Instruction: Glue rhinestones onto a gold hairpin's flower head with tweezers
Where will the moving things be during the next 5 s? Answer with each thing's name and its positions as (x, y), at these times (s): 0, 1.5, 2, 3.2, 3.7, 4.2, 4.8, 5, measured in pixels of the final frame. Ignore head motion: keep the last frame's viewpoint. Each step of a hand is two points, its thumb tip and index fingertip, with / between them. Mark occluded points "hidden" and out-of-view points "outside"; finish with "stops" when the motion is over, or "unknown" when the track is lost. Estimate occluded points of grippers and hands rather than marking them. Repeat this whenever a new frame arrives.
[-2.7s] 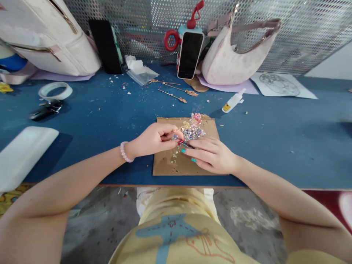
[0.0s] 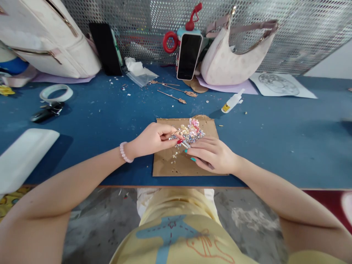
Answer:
gold hairpin with pink flower head: (184, 130) (182, 143) (185, 146) (185, 155) stops
metal tweezers: (188, 147) (216, 146) (214, 146) (208, 142) stops
left hand: (177, 140)/(174, 143) (177, 142)/(176, 145) (177, 147)/(175, 147) (174, 154)/(175, 157) (177, 155)/(181, 156) (174, 155)/(177, 159) stops
right hand: (194, 155)/(187, 153) (211, 148)/(195, 147) (206, 149)/(189, 147) (206, 140)/(191, 148) (203, 143)/(190, 152) stops

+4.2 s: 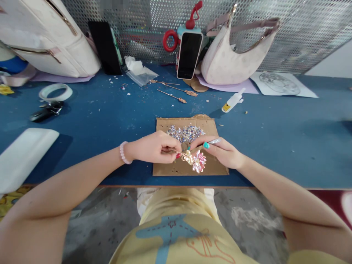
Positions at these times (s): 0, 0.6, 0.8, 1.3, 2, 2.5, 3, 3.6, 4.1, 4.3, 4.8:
left hand: (174, 155)/(177, 159) (172, 154)/(175, 158) (173, 154)/(175, 157) (175, 153)/(175, 155) (177, 153)/(177, 154) (176, 151)/(178, 153) (177, 151)/(180, 152) (178, 150)/(181, 151) (177, 152)/(181, 155) stops

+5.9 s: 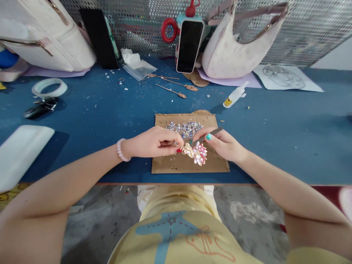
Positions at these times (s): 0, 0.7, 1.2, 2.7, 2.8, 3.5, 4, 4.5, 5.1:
gold hairpin with pink flower head: (187, 150) (187, 150) (185, 148) (180, 129) (177, 121) (157, 89) (150, 75) (151, 35) (164, 28)
metal tweezers: (207, 136) (206, 136) (207, 134) (204, 136) (202, 141) (181, 153) (186, 142) (190, 142) (193, 137)
left hand: (177, 150)/(180, 151) (176, 149)/(180, 151) (178, 148)/(180, 148) (176, 137)/(172, 136) (175, 131)/(168, 134) (156, 100)/(164, 104) (151, 89)/(156, 88) (153, 44)/(153, 47) (166, 40)/(166, 44)
right hand: (206, 136)/(194, 145) (205, 135)/(193, 145) (206, 135)/(194, 143) (207, 135)/(189, 133) (203, 144)/(186, 141) (189, 163)/(180, 162) (192, 153)/(181, 152) (196, 152)/(187, 150) (197, 151)/(189, 147)

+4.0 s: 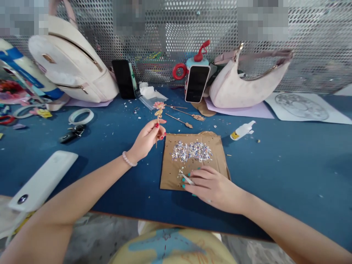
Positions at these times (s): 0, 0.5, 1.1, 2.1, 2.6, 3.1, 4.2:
gold hairpin with pink flower head: (159, 114) (163, 78) (173, 77) (176, 136) (179, 141) (182, 147) (189, 168)
metal tweezers: (188, 180) (193, 181) (197, 176) (209, 169) stops
white glue bottle with yellow label: (242, 131) (242, 131) (242, 131) (242, 131) (234, 140) (240, 140) (220, 173)
left hand: (159, 126)/(164, 124) (165, 84)/(164, 86) (175, 86)/(175, 87) (176, 144)/(176, 145) (178, 147)/(178, 150) (178, 155)/(184, 148) (184, 177)/(195, 166)
right hand: (194, 191)/(184, 188) (199, 191)/(190, 187) (200, 190)/(191, 185) (241, 149)/(262, 130) (235, 143)/(235, 133) (237, 146)/(239, 135) (214, 180)/(218, 171)

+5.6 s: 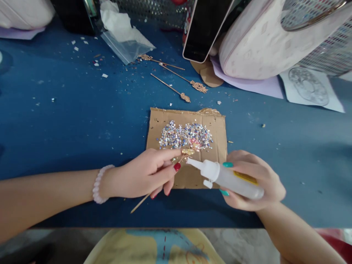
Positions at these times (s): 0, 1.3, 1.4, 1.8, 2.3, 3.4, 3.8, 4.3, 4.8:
gold hairpin with pink flower head: (181, 158) (182, 155) (182, 156) (183, 158) (185, 160) (186, 163) stops
white glue bottle with yellow label: (231, 179) (215, 186) (219, 188) (231, 182) (231, 181) (229, 182) (233, 182) (228, 184) (236, 182)
left hand: (179, 169)/(188, 169) (175, 168)/(190, 151) (176, 167)/(189, 148) (176, 168)/(191, 147) (173, 171)/(195, 149) (175, 173)/(196, 156) (175, 173)/(197, 155) stops
right hand: (223, 185)/(224, 166) (212, 180)/(212, 190) (213, 183)/(215, 191) (223, 190)/(222, 171) (223, 194)/(228, 163) (227, 192)/(228, 164) (228, 189)/(229, 165) (231, 190)/(226, 168) (227, 190)/(234, 165)

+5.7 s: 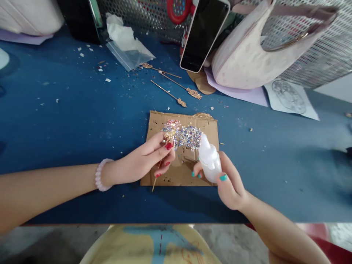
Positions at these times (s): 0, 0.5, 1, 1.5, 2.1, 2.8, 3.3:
gold hairpin with pink flower head: (168, 141) (164, 143) (163, 153) (158, 139) (163, 143) (165, 149) (165, 150)
metal tweezers: (190, 161) (190, 161) (190, 161) (196, 161) (219, 176) (211, 168) (209, 167)
white glue bottle with yellow label: (210, 160) (194, 188) (179, 191) (167, 175) (169, 179) (171, 184) (170, 185)
left hand: (174, 144)/(168, 153) (179, 178)/(164, 157) (180, 198)/(162, 168) (177, 178)/(157, 153) (179, 179)/(160, 158) (181, 181)/(161, 163) (180, 182)/(161, 163)
right hand: (217, 174)/(200, 161) (200, 207)/(193, 177) (188, 220)/(182, 191) (193, 163)/(195, 162) (208, 172)/(207, 173) (205, 166)/(203, 165) (206, 165)/(206, 166)

